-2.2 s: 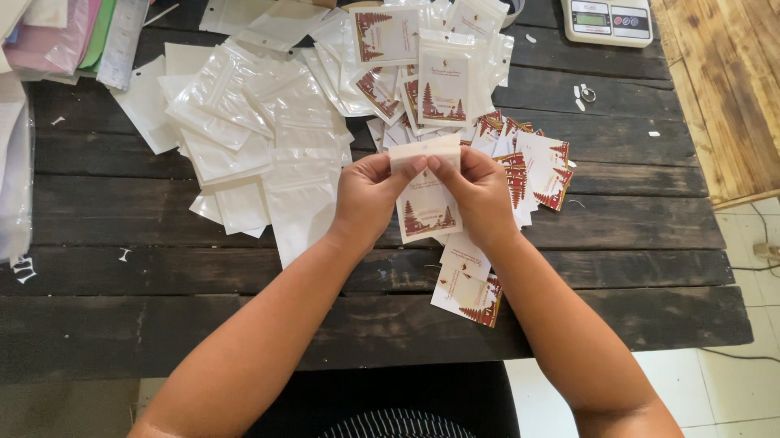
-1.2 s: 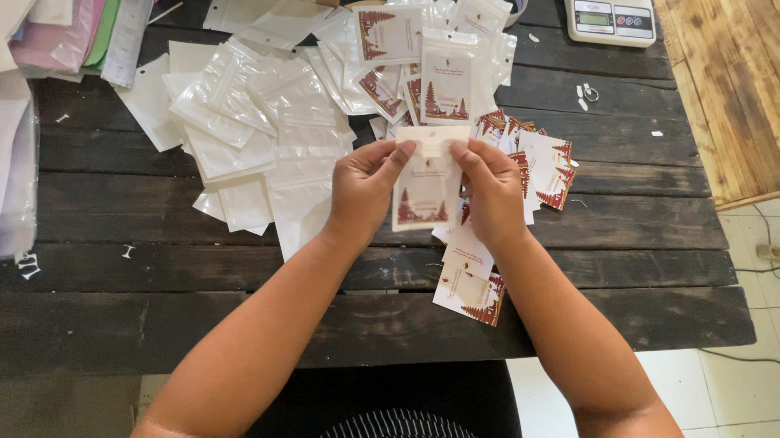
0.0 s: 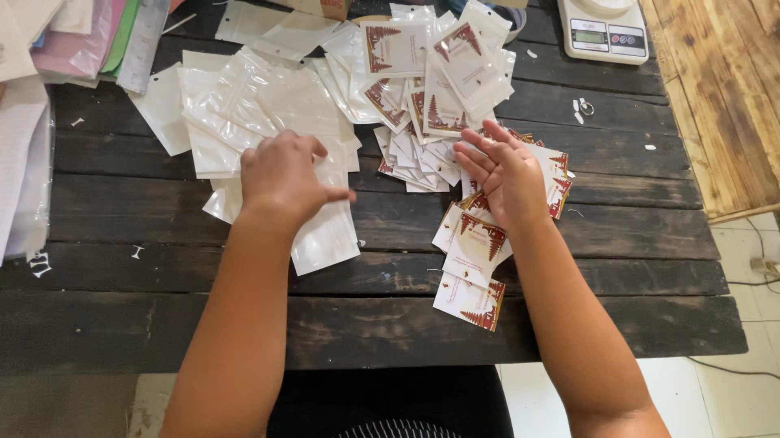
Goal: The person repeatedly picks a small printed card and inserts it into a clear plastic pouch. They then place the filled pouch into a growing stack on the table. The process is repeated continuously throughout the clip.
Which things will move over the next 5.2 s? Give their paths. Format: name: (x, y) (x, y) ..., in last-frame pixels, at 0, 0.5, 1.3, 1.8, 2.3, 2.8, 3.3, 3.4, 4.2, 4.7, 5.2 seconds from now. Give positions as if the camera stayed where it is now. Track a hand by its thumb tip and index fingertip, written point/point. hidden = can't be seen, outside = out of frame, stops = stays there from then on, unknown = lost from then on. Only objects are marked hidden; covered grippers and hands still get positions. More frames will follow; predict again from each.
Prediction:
clear white-backed zip pouch: (323, 227) (337, 218) (414, 163) (434, 168) (430, 161) (421, 131) (446, 110) (441, 118) (415, 165) (410, 164) (416, 180)
left hand: (351, 194)/(320, 157) (342, 174)/(347, 165) (374, 140)/(367, 141) (407, 152)/(408, 148) (422, 160)/(427, 142) (440, 179)/(428, 174) (419, 174)/(419, 177) (416, 174)/(417, 177) (427, 202)/(432, 133) (422, 206)/(423, 132) (443, 205)/(428, 156)
right hand: (488, 145)/(488, 124) (482, 147)/(480, 127) (408, 209)/(422, 161) (449, 169)/(443, 160) (440, 175)/(439, 164) (437, 175)/(439, 170) (430, 178)/(437, 174) (432, 177)/(440, 173) (444, 178)/(448, 166) (447, 180)/(418, 175) (442, 191)/(436, 176)

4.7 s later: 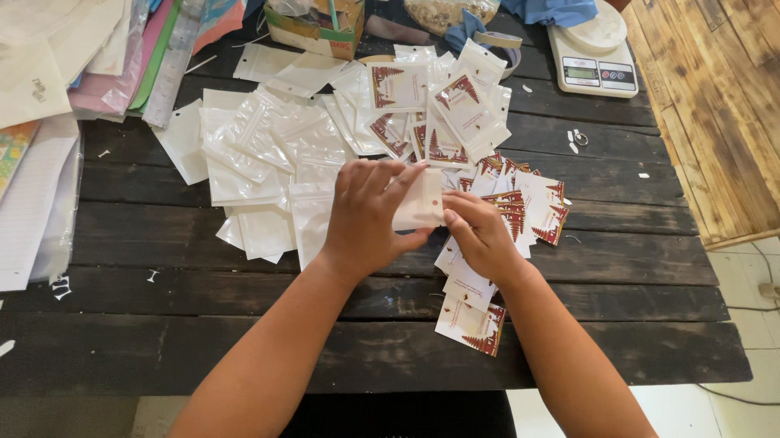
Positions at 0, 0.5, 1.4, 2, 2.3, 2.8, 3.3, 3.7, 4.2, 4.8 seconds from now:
clear white-backed zip pouch: (409, 200) (416, 213) (388, 207) (388, 205) (389, 204) (388, 208) (387, 207) (387, 210) (394, 222) (394, 235)
white card with red temple print: hidden hidden (493, 214) (491, 211) (461, 197) (453, 173) (443, 175) (442, 184) (458, 195) (475, 174)
white card with red temple print: (470, 280) (470, 280) (472, 267) (466, 263) stops
left hand: (423, 232)/(424, 164) (442, 232)/(428, 186) (396, 171)/(412, 188) (393, 166)/(413, 187) (393, 166)/(414, 184) (400, 168)/(416, 188) (388, 171)/(418, 193) (391, 170)/(425, 187) (402, 181)/(428, 201) (407, 189)/(439, 220)
right hand: (446, 208)/(419, 204) (441, 219)/(436, 205) (472, 253)/(483, 228) (480, 264)/(479, 243) (475, 206)/(479, 183) (454, 191)/(454, 186) (468, 184)/(448, 192) (464, 197)/(455, 191) (475, 201)/(473, 172) (496, 181)/(493, 156)

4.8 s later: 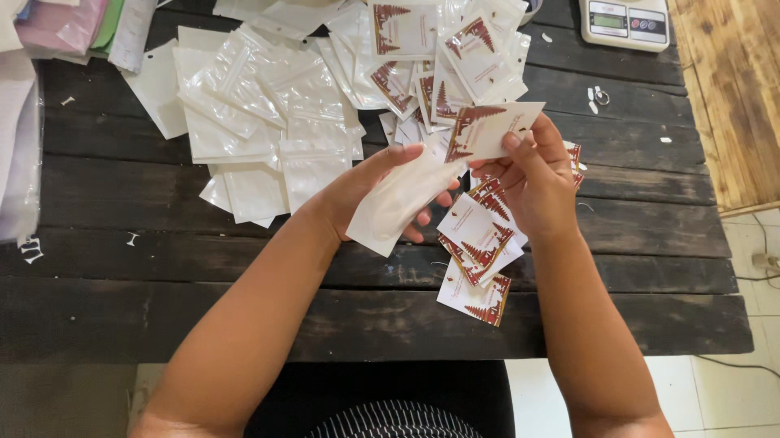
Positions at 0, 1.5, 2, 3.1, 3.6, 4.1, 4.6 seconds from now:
clear white-backed zip pouch: (402, 197) (401, 211) (399, 211) (406, 194) (413, 153) (418, 156) (421, 159)
white card with red temple print: (492, 131) (492, 184) (478, 183) (463, 177) (481, 155) stops
left hand: (419, 146)/(451, 182) (433, 162)/(455, 205) (432, 164)/(453, 204) (394, 114)/(450, 183) (408, 155)/(400, 144) (416, 157)/(411, 147) (405, 159)/(399, 149)
right hand: (516, 139)/(515, 111) (496, 187)/(483, 173) (481, 189)/(469, 174) (458, 181)/(447, 160) (465, 160)/(467, 134) (468, 159)/(469, 134) (469, 162)/(471, 139)

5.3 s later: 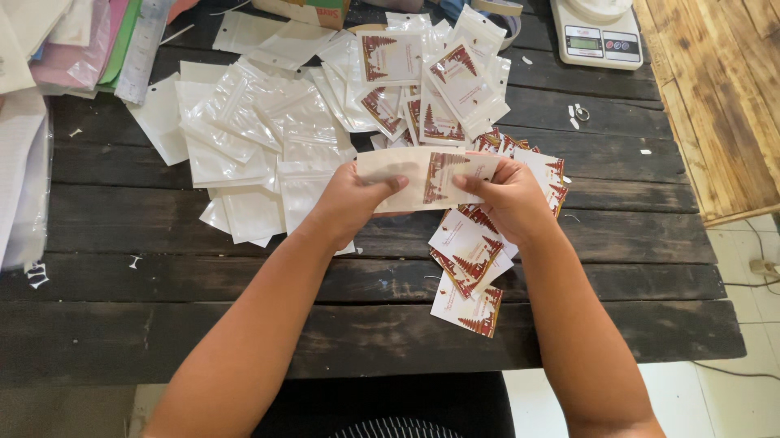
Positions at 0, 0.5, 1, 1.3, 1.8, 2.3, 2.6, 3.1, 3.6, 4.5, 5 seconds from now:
white card with red temple print: (462, 178) (451, 172) (447, 170) (445, 170) (448, 171) (439, 175) (433, 171) (435, 173) (431, 179) (433, 184) (433, 186)
left hand: (406, 181)/(400, 169) (391, 179)/(387, 167) (399, 175)/(392, 165) (400, 176)/(392, 165) (400, 177)/(394, 166) (404, 178)/(398, 169) (393, 174)/(382, 166) (399, 176)/(390, 169) (399, 186)/(394, 176) (410, 183)/(408, 174) (410, 183)/(410, 178)
right hand: (456, 183)/(453, 155) (463, 170)/(456, 157) (458, 173)/(454, 159) (453, 171)/(446, 159) (463, 173)/(454, 153) (452, 176)/(453, 155) (465, 165)/(461, 160) (462, 168)/(461, 160) (459, 180)/(464, 163) (455, 187)/(456, 181) (453, 194)/(452, 187)

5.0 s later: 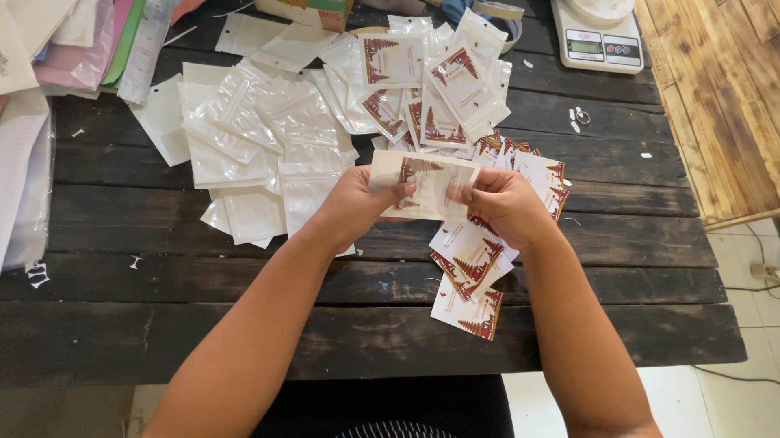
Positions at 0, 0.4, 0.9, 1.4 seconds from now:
clear white-backed zip pouch: (423, 186) (434, 184) (437, 178) (444, 177)
left hand: (411, 185)/(411, 180) (409, 175)/(414, 174) (400, 164)/(394, 158) (394, 156)/(404, 159)
right hand: (453, 196)/(453, 189) (451, 191)/(448, 174) (455, 186)/(451, 171) (451, 181)/(449, 164)

